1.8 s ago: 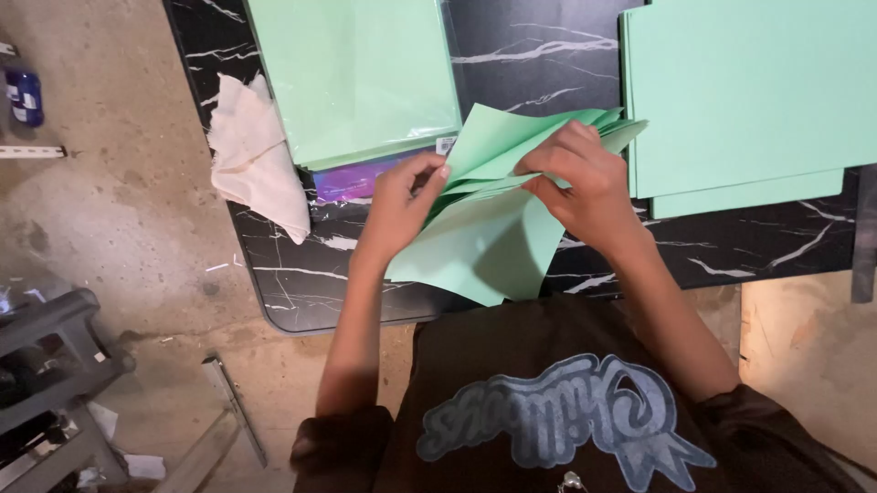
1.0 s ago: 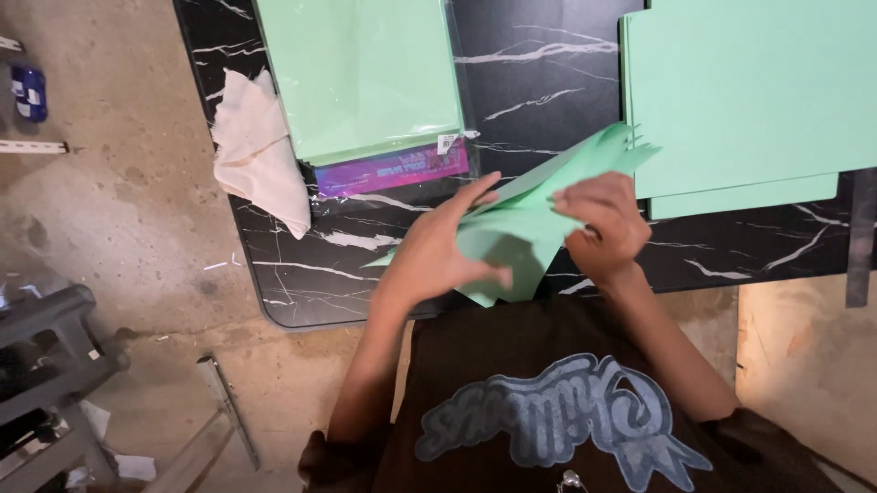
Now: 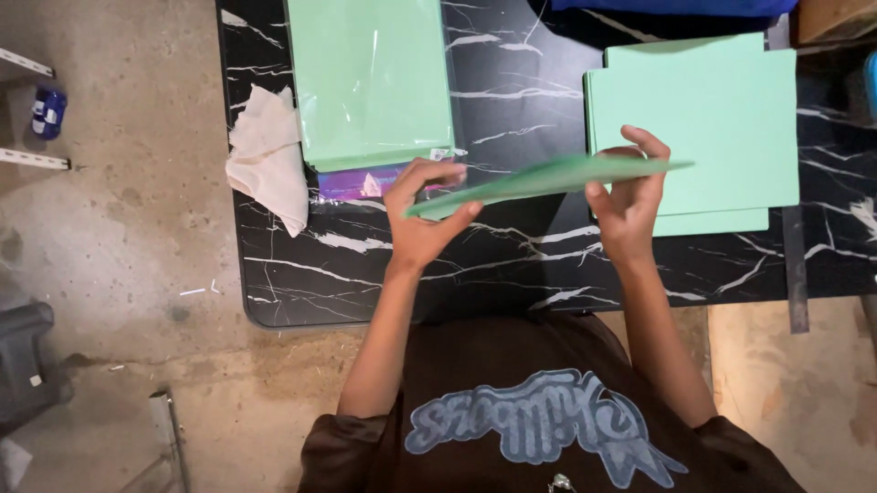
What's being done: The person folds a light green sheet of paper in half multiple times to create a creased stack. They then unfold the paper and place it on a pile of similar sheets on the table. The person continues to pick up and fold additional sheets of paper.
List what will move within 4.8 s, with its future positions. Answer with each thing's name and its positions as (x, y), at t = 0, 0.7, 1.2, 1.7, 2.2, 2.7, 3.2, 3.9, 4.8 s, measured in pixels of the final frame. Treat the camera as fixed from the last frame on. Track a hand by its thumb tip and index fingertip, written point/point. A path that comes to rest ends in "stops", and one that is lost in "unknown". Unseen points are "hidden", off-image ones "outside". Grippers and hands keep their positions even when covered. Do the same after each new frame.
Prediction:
bunch of light green paper sheets: (541, 179) (537, 165) (507, 200) (491, 210) (477, 197) (476, 192) (477, 183) (482, 175) (483, 180)
left hand: (478, 201)/(461, 167) (463, 181)/(459, 160) (452, 157)/(446, 145) (444, 153)/(456, 133) (431, 138)/(436, 133) (445, 147)/(431, 139) (434, 146)/(422, 139) (434, 131)/(439, 122) (459, 128)/(445, 108)
right hand: (584, 182)/(630, 131) (591, 166)/(605, 148) (564, 175)/(572, 167) (502, 128)/(524, 81) (500, 125)/(495, 94) (502, 178)/(500, 166) (500, 156)/(499, 148) (499, 145)/(507, 143) (498, 161)/(505, 148)

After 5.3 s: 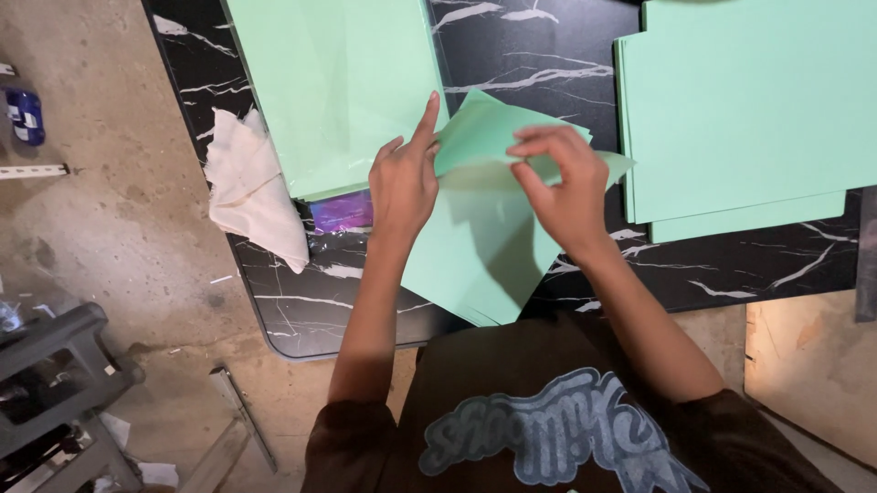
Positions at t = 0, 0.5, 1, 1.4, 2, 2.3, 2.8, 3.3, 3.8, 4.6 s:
left hand: (427, 148)/(432, 94) (418, 171)/(433, 95) (461, 158)/(448, 126) (458, 162)/(459, 136) (443, 139)/(431, 101) (432, 142)/(427, 131) (432, 131)/(425, 105) (461, 144)/(457, 133) (445, 135)/(437, 106) (456, 129)/(445, 122)
right hand: (515, 165)/(515, 154) (476, 159)/(478, 154) (506, 178)/(507, 168) (502, 171)/(495, 160) (492, 173)/(495, 158) (488, 148)/(485, 124) (493, 155)/(490, 140) (498, 156)/(490, 144) (492, 160)/(489, 148) (504, 174)/(494, 158)

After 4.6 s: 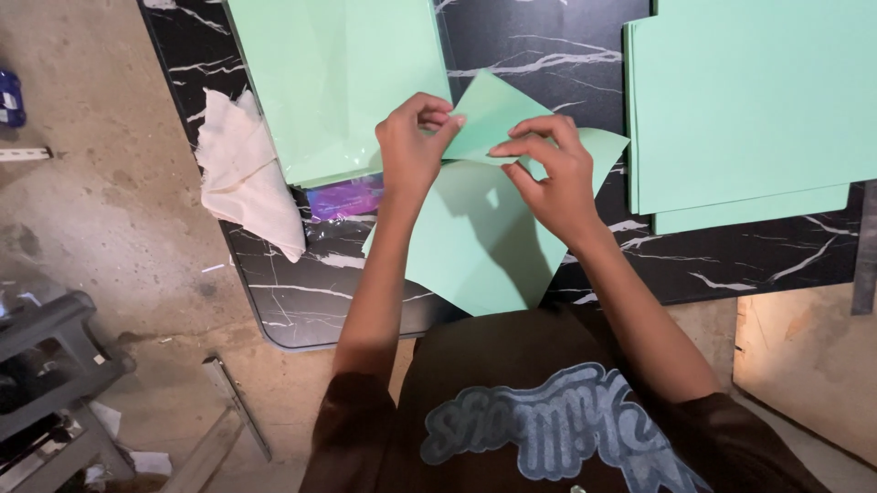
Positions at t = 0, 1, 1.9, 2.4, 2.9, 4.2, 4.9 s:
left hand: (459, 118)/(447, 111) (456, 125)/(449, 109) (444, 139)/(445, 131) (471, 143)/(444, 98) (476, 157)/(471, 150) (460, 129)/(451, 110) (459, 136)/(454, 107)
right hand: (508, 166)/(498, 149) (502, 167)/(507, 147) (500, 147)/(509, 97) (515, 157)/(520, 147) (512, 155)/(521, 107) (514, 160)/(513, 148) (503, 151)/(515, 83)

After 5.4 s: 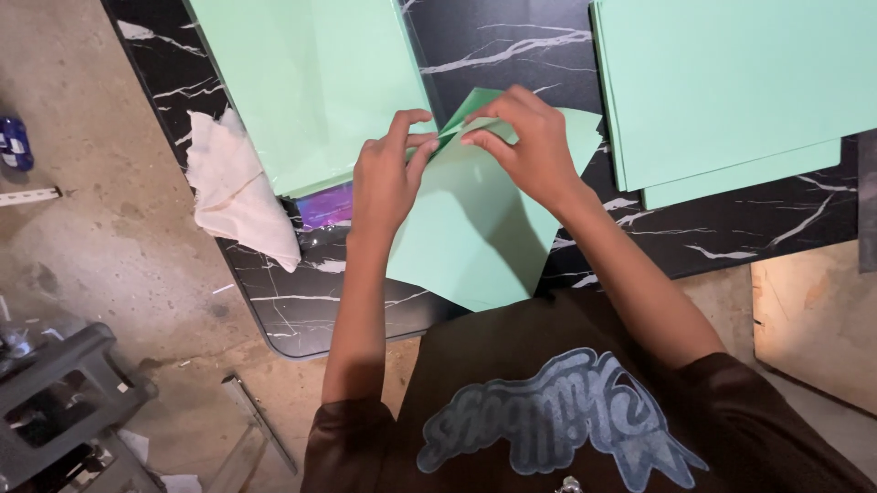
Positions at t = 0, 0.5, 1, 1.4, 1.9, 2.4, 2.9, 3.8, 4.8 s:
left hand: (435, 143)/(424, 118) (442, 135)/(428, 129) (425, 135)/(422, 127) (427, 143)/(424, 134) (433, 132)/(421, 119) (438, 134)/(426, 131) (437, 136)/(423, 121) (438, 138)/(433, 133) (433, 146)/(438, 133)
right hand: (465, 141)/(472, 120) (481, 160)/(489, 146) (481, 159)/(472, 132) (471, 145)/(469, 93) (490, 153)/(483, 145) (488, 166)/(488, 156) (490, 156)/(491, 146) (491, 151)/(497, 141) (484, 149)/(496, 135)

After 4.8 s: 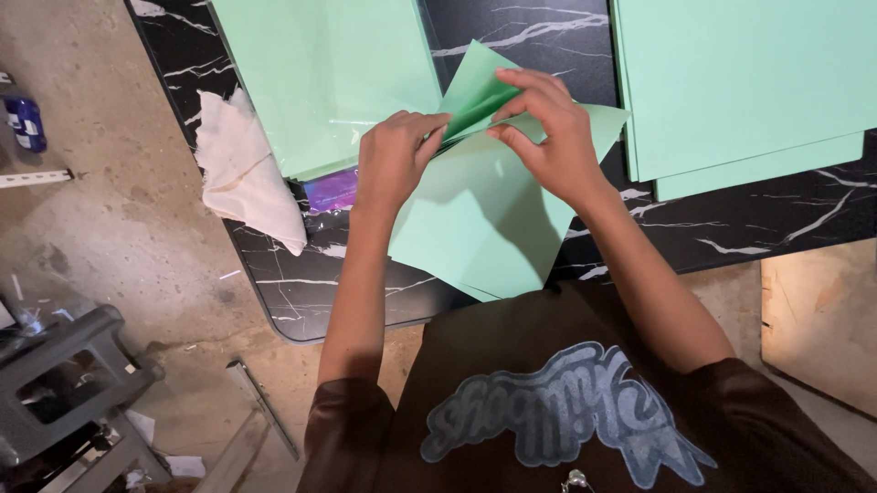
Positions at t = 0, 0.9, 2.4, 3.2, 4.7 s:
left hand: (441, 130)/(446, 117) (450, 132)/(446, 120) (428, 115)/(420, 61) (444, 128)/(434, 102) (447, 116)/(441, 98)
right hand: (493, 133)/(505, 119) (494, 136)/(505, 122) (477, 137)/(485, 121) (484, 160)/(481, 148) (513, 149)/(499, 141)

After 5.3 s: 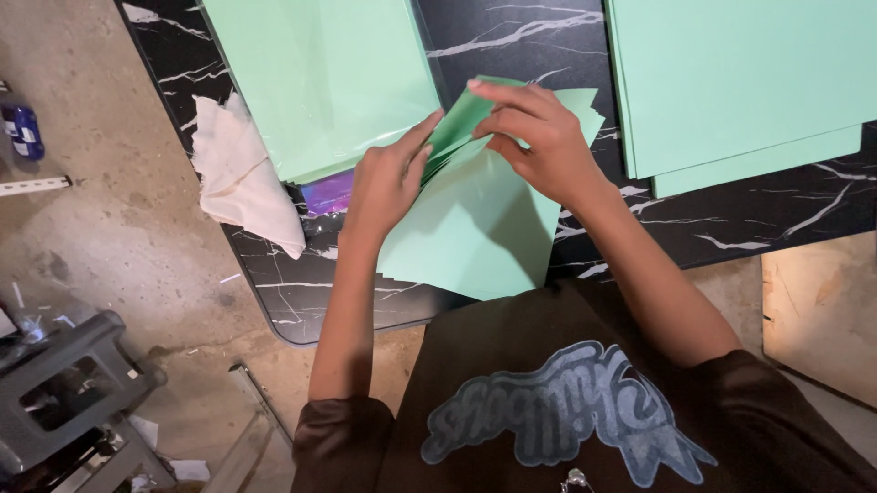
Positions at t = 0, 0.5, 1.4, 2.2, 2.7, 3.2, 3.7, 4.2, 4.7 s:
bunch of light green paper sheets: (482, 192) (483, 192) (482, 189) (488, 185) (493, 196) (494, 247) (511, 361) (629, 327) (603, 258)
left hand: (429, 149)/(438, 107) (443, 155)/(444, 123) (436, 140)/(431, 133) (434, 142)/(437, 137) (447, 165)/(455, 159) (425, 259)/(438, 219) (464, 366)/(468, 348) (436, 388)/(439, 354) (470, 288)/(440, 290)
right hand: (490, 144)/(488, 132) (482, 150)/(480, 139) (505, 160)/(498, 147) (501, 157)/(499, 143) (502, 153)/(502, 135) (502, 210)/(515, 186) (578, 310)/(599, 346) (800, 278)/outside (633, 258)/(653, 229)

